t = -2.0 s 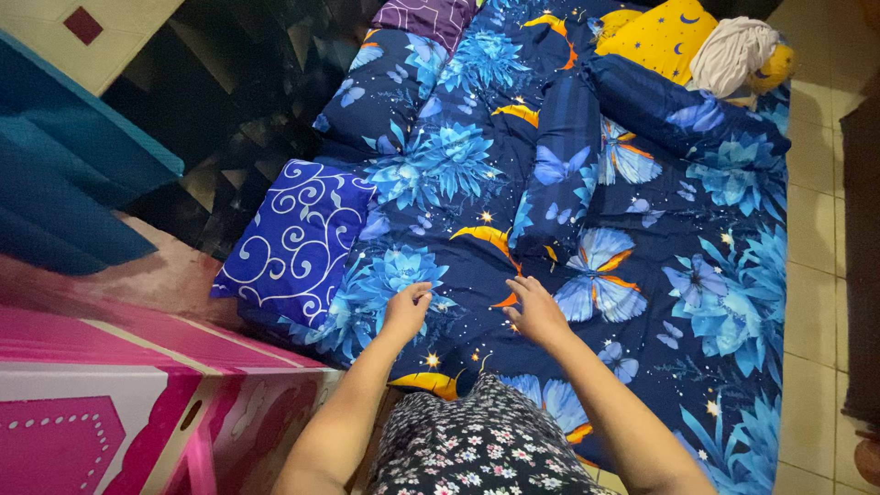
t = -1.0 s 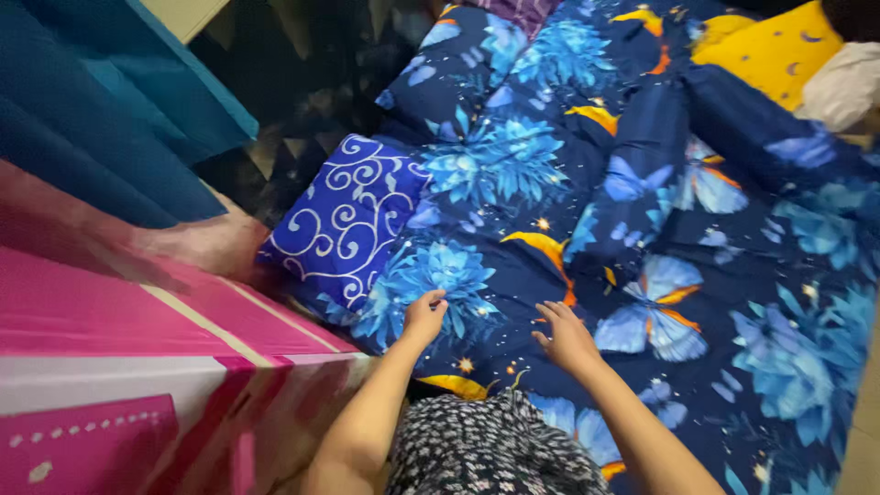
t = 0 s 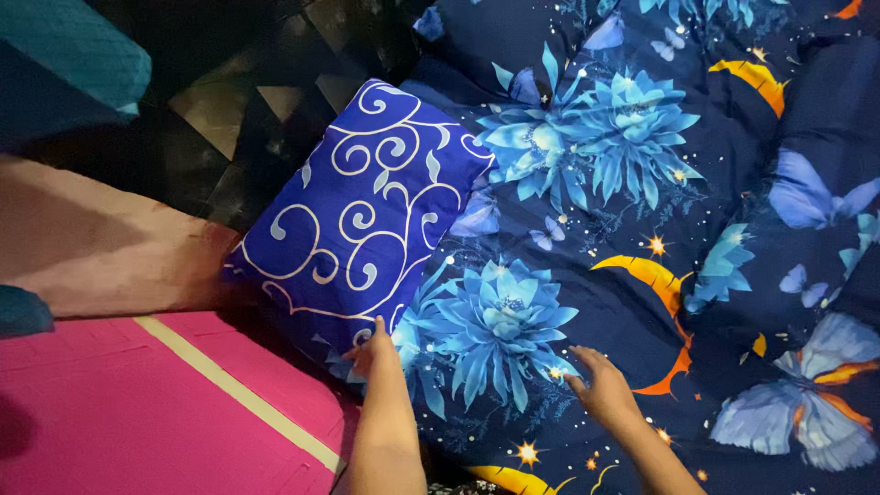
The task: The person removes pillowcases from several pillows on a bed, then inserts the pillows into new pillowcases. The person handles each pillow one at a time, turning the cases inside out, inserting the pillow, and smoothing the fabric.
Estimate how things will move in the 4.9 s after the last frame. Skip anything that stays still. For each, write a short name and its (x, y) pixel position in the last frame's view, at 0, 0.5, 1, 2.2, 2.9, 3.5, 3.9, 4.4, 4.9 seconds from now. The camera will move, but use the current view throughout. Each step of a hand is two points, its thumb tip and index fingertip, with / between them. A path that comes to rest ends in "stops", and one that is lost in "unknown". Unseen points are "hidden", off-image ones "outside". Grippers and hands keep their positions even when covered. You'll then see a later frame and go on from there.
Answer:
blue pillowcase with white swirls: (363, 209) (386, 207) (447, 308) (474, 445) outside outside (617, 418) (602, 441) (677, 478)
left hand: (380, 319)/(341, 362) (377, 281)/(376, 308) (385, 265)/(408, 272) unknown
right hand: (566, 375)/(574, 346) (582, 382)/(591, 351) (645, 423)/(664, 386) (744, 413)/(725, 381) outside outside outside outside outside

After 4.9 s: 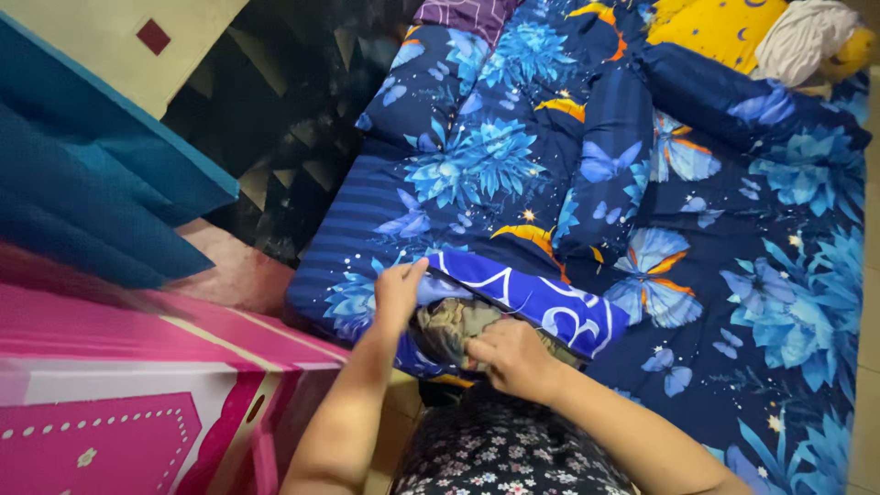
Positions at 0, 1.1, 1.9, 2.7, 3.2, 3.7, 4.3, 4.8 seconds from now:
blue pillowcase with white swirls: (509, 296) (498, 254) (447, 313) (431, 318) (506, 393) (447, 436) outside outside
brown and navy cartoon-print pillow: (461, 330) (519, 305) (547, 321) (655, 302) outside (872, 428) outside (838, 492)
left hand: (424, 265)/(417, 273) (461, 332)/(449, 317) (430, 265)/(417, 239) (317, 283)/(325, 280) (425, 365)/(436, 357) outside outside outside
right hand: (489, 359)/(478, 348) (618, 253)/(615, 243) (547, 319)/(539, 281) (722, 307)/(773, 246) outside outside outside outside

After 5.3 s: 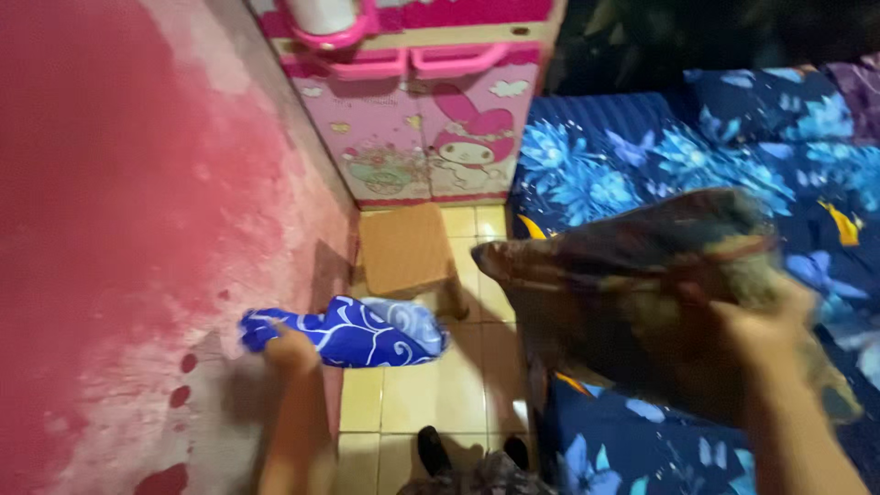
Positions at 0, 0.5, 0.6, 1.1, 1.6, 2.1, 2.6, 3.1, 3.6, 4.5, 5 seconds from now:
blue pillowcase with white swirls: (351, 333) (267, 321) (270, 319) (275, 318) (271, 279) (327, 326) (400, 340) (400, 340) hidden hidden hidden
brown and navy cartoon-print pillow: (646, 302) (476, 190) (441, 176) (386, 231) (388, 230) (388, 230) (388, 230) (388, 230) (388, 230) hidden hidden
left hand: (278, 312)/(279, 326) (277, 309)/(284, 323) (271, 311)/(279, 319) (271, 324)/(276, 328) (297, 301)/(298, 301) (310, 342)/(304, 342) (425, 301)/(422, 296) (567, 323)/(569, 318) (656, 251)/(660, 249) (773, 145)/(773, 146) (821, 105)/(821, 107)
right hand: (698, 289)/(722, 274) (474, 172)/(489, 163) (432, 183)/(439, 182) (380, 302)/(376, 298) (359, 313)/(355, 281) (413, 324)/(415, 307) (522, 365)/(526, 349) (628, 399)/(642, 389) (690, 324)/(706, 316) (828, 201)/(838, 196) outside

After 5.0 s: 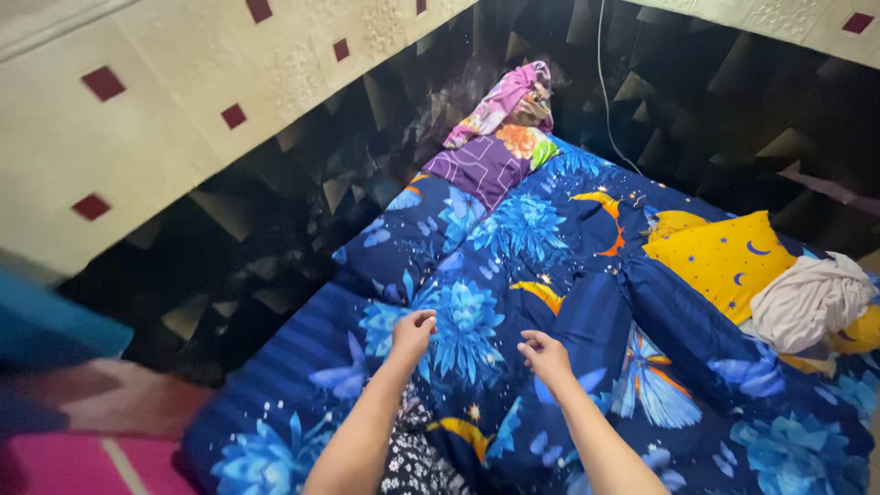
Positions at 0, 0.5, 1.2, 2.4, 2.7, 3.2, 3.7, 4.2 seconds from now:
navy butterfly pillowcase: (410, 237) (410, 237) (410, 237) (416, 247) (404, 234) (357, 223) (349, 231) (347, 317)
purple floral pillow: (491, 162) (491, 162) (491, 162) (495, 158) (482, 168) (487, 217) (506, 256) (530, 311)
left hand: (434, 318)/(436, 312) (421, 242)/(422, 238) (429, 214)/(422, 211) (359, 260)/(347, 280) (347, 241)/(340, 249) (276, 201)/(266, 205) (280, 182)/(260, 163) (222, 283)/(197, 267)
right hand: (518, 346)/(520, 334) (485, 261)/(488, 255) (471, 196)/(483, 202) (488, 178)/(497, 177) (478, 183)/(491, 185) (493, 205)/(491, 212) (523, 251)/(517, 248) (564, 278)/(556, 277)

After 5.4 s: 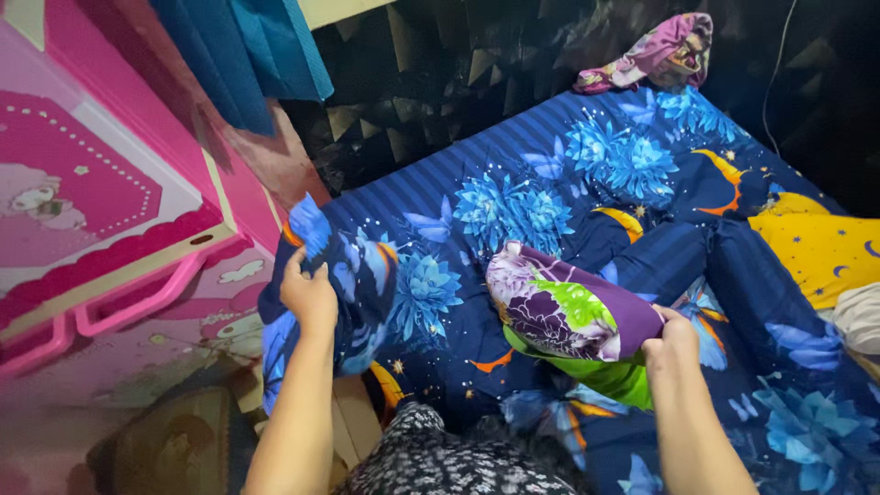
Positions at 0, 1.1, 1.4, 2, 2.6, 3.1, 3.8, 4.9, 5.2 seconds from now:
navy butterfly pillowcase: (337, 302) (430, 461) (401, 488) outside outside outside outside outside outside
purple floral pillow: (575, 323) (586, 472) stops
left hand: (322, 263)/(305, 247) (406, 344)/(391, 332) (343, 378)/(333, 357) outside outside/(238, 486) outside outside outside outside
right hand: (655, 300)/(650, 296) outside/(466, 448) (448, 493)/(450, 462) outside outside outside outside outside outside

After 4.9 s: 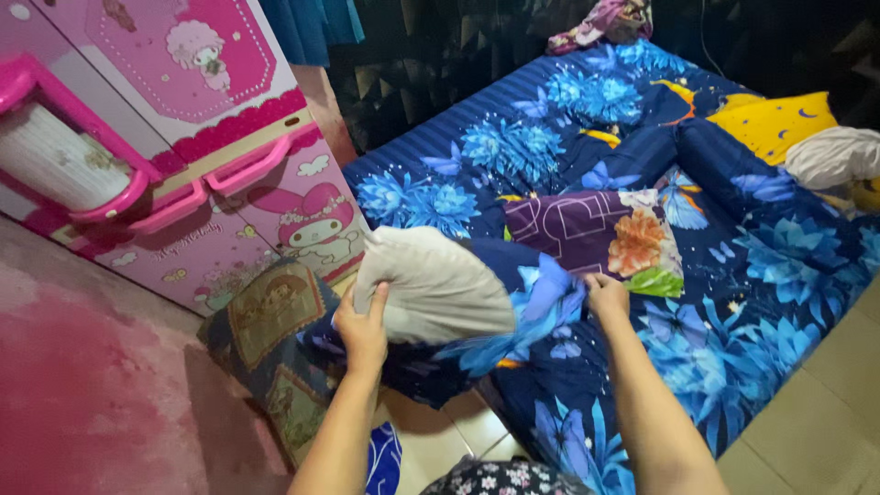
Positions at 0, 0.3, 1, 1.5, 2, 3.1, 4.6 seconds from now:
navy butterfly pillowcase: (502, 323) (480, 355) (498, 343) (410, 345) (478, 309) (491, 303) (453, 256)
plain light gray pillow: (429, 289) (430, 296) (395, 269) (494, 286) (622, 279) (703, 270) (691, 252)
left hand: (383, 286)/(371, 279) (383, 283)/(368, 277) (304, 277)/(291, 271) (432, 273)/(414, 258) (354, 296)/(356, 297) (275, 275)/(300, 277) (333, 328)/(354, 325)
right hand: (583, 272)/(585, 273) (538, 274)/(545, 274) (610, 311)/(620, 323) (453, 285)/(465, 220) (651, 253)/(650, 228) (765, 241)/(790, 199) (818, 214)/(845, 168)

